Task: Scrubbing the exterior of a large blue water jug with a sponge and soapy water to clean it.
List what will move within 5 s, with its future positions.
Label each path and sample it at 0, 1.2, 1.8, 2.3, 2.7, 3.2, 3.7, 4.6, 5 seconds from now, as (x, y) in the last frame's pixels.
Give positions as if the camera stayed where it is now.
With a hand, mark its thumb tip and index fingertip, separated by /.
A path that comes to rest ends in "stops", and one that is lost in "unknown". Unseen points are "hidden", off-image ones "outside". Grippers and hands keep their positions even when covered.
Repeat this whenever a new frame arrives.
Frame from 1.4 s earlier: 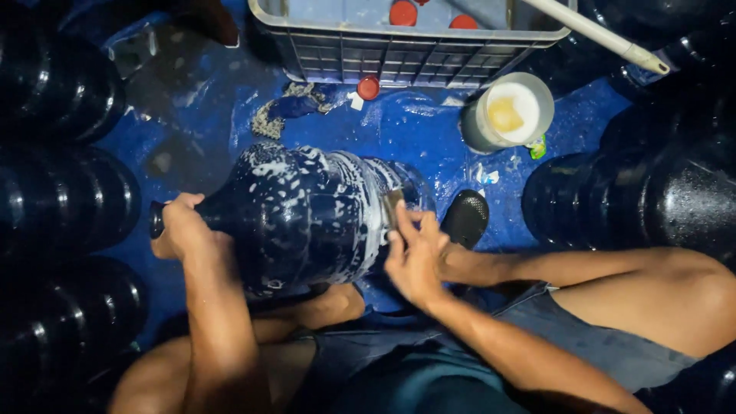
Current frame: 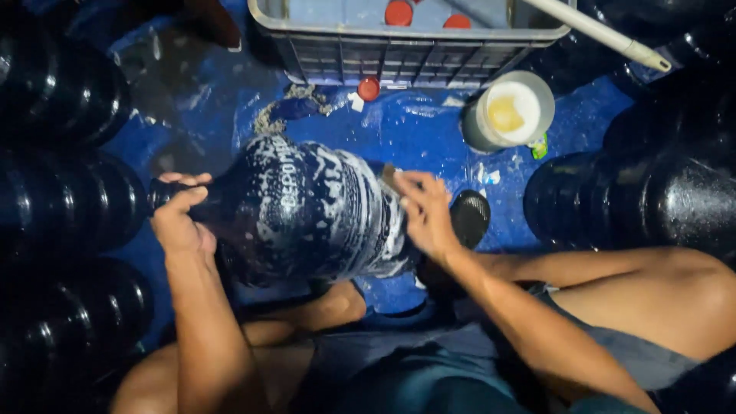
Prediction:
small hand scrub brush: (393, 181) (388, 240) (390, 233) (393, 207) (401, 208) (382, 170) (377, 193) (393, 183) (402, 202)
left hand: (209, 191)/(180, 177) (206, 176)/(170, 195) (207, 192)/(179, 198) (216, 190)/(175, 177) (194, 166)/(156, 190) (231, 171)/(197, 169) (209, 176)/(176, 174) (236, 195)/(189, 171) (184, 171)/(148, 186)
right hand: (406, 197)/(393, 176) (381, 266)/(391, 232) (391, 261)/(397, 229) (407, 225)/(395, 209) (408, 228)/(404, 203) (385, 172)/(381, 167) (391, 213)/(379, 188) (402, 193)/(403, 175) (407, 225)/(405, 195)

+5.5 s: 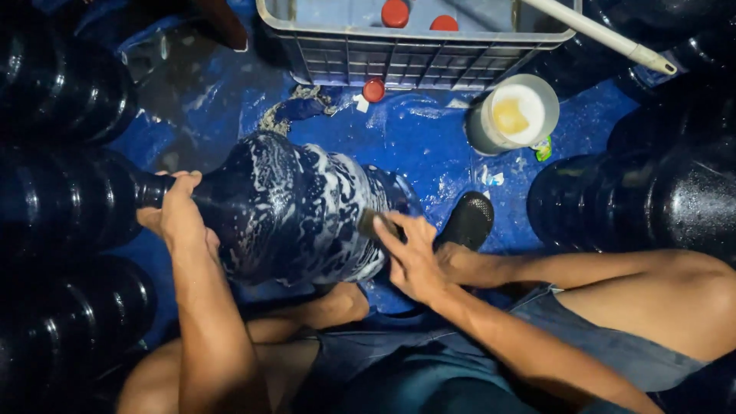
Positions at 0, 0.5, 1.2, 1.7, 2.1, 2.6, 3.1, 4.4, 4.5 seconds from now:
large blue water jug: (297, 212) (302, 217) (298, 217) (298, 217) (298, 213) (295, 217) (295, 210) (311, 204) (305, 203)
small hand scrub brush: (374, 224) (386, 184) (403, 205) (390, 235) (385, 187) (397, 188) (382, 239) (466, 142) (403, 185)
left hand: (205, 177)/(174, 181) (223, 173)/(180, 178) (208, 178)/(177, 174) (213, 184)/(178, 174) (214, 179)/(177, 168) (208, 182)/(178, 172) (201, 180)/(173, 177) (205, 179)/(166, 190) (206, 178)/(155, 198)
right hand: (393, 248)/(372, 223) (391, 201)/(391, 178) (413, 223)/(406, 199) (385, 263)/(395, 230) (390, 202)/(391, 180) (407, 200)/(398, 177) (394, 260)/(388, 234) (468, 155)/(469, 134) (409, 202)/(414, 173)

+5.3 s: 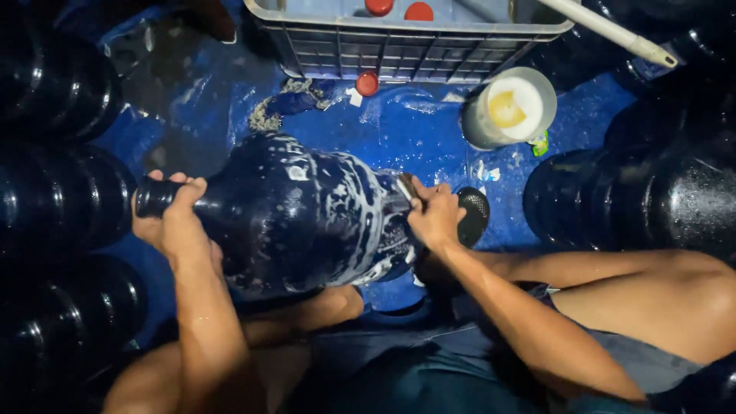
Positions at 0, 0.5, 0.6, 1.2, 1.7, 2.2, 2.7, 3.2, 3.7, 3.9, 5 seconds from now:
large blue water jug: (297, 216) (297, 222) (301, 222) (293, 214) (284, 221) (296, 224) (278, 218) (275, 222) (283, 216) (280, 209) (307, 241)
small hand scrub brush: (408, 190) (399, 186) (388, 183) (391, 183) (402, 213) (407, 191) (394, 216) (382, 235) (400, 193) (395, 210) (405, 171)
left hand: (204, 180)/(160, 175) (199, 172)/(155, 191) (207, 182)/(172, 176) (210, 201)/(176, 181) (178, 190)/(131, 214) (201, 209)/(166, 197) (166, 178)/(117, 228) (159, 199)/(116, 237) (174, 199)/(139, 193) (174, 191)/(141, 186) (212, 254)/(167, 224)
right hand: (416, 205)/(413, 180) (405, 198)/(401, 179) (394, 194)/(388, 173) (395, 195)/(394, 170) (403, 229)/(408, 201) (409, 202)/(416, 182) (398, 234)/(397, 202) (404, 246)/(384, 233) (406, 210)/(399, 181) (395, 224)/(406, 194) (407, 152)/(408, 164)

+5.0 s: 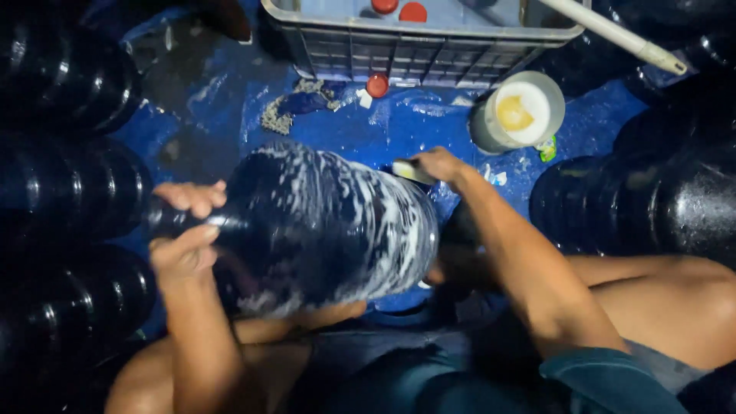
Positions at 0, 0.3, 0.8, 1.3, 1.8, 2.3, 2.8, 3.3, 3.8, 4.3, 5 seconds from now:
large blue water jug: (313, 230) (371, 218) (446, 196) (403, 185) (390, 179) (357, 180) (339, 176) (332, 169) (357, 175) (364, 189) (344, 172)
small hand scrub brush: (411, 171) (444, 155) (551, 104) (495, 109) (499, 131) (495, 118) (429, 174) (433, 207) (412, 206) (459, 147) (460, 162)
left hand: (221, 237)/(181, 205) (165, 217)/(149, 194) (295, 212)/(294, 204) (335, 163)/(303, 99) (375, 172)/(360, 95) (385, 176)/(348, 91) (381, 163)/(349, 91) (371, 165)/(364, 103) (394, 172)/(412, 124) (395, 191)/(409, 134) (375, 179)/(394, 129)
right hand: (414, 153)/(414, 165) (478, 151)/(464, 145) (568, 115)/(550, 96) (513, 109)/(501, 89) (503, 134)/(504, 135) (514, 140)/(518, 96) (456, 227)/(443, 183) (455, 242)/(448, 213) (456, 268)/(420, 217) (502, 178)/(474, 153) (465, 196)/(475, 163)

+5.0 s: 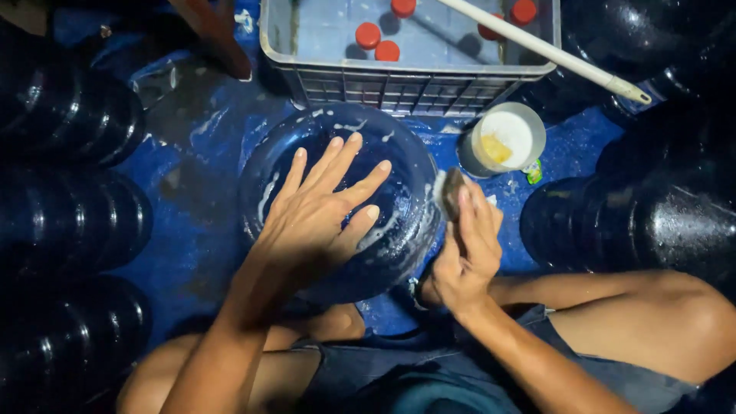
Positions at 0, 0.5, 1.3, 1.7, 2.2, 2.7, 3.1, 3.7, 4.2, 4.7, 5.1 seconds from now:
large blue water jug: (342, 205) (348, 208) (334, 203) (334, 207) (340, 217) (340, 222) (325, 210) (328, 209) (334, 210) (336, 211) (327, 207)
small hand scrub brush: (449, 193) (403, 253) (433, 221) (411, 270) (416, 200) (413, 218) (440, 209) (442, 209) (396, 265) (375, 272) (425, 245)
left hand: (370, 211)/(387, 165) (366, 223)/(398, 188) (364, 214)/(374, 172) (359, 217)/(373, 177) (370, 229)/(385, 180) (366, 225)/(374, 171) (344, 206)/(354, 156) (351, 217)/(370, 170) (362, 225)/(385, 190) (365, 223)/(371, 173) (354, 215)/(359, 167)
right hand: (455, 224)/(461, 194) (463, 318)/(415, 252) (434, 253)/(445, 235) (423, 296)/(422, 274) (454, 241)/(426, 203) (432, 268)/(420, 227) (435, 237)/(454, 211) (443, 236)/(453, 210) (443, 326)/(412, 267) (426, 337)/(386, 276) (425, 267)/(436, 257)

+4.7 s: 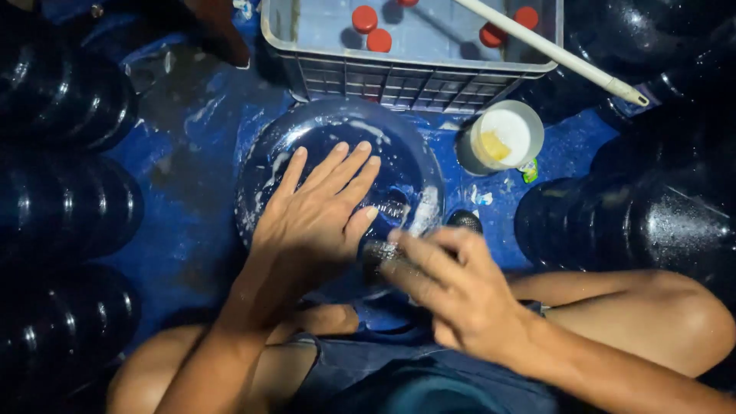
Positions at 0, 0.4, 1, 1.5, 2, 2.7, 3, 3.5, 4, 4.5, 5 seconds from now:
large blue water jug: (340, 199) (331, 195) (330, 203) (334, 203) (354, 217) (333, 207) (329, 206) (323, 206) (331, 209) (325, 208) (323, 201)
small hand scrub brush: (381, 260) (428, 235) (431, 241) (410, 238) (442, 175) (437, 227) (434, 229) (434, 209) (387, 258) (437, 196) (420, 250)
left hand: (369, 212)/(376, 162) (359, 203)/(364, 155) (371, 210)/(370, 162) (374, 211)/(381, 170) (388, 217)/(395, 172) (365, 199)/(360, 150) (364, 199)/(361, 149) (363, 211)/(371, 164) (363, 217)/(387, 179) (359, 209)/(361, 157) (355, 203)/(366, 156)
right hand: (433, 326)/(391, 265) (427, 258)/(440, 248) (442, 267)/(447, 250) (443, 279)/(425, 247) (484, 223)/(447, 174) (434, 257)/(444, 236) (432, 257)/(443, 238) (451, 244)/(450, 220) (434, 280)/(390, 259) (440, 226)/(449, 194) (422, 287)/(433, 258)

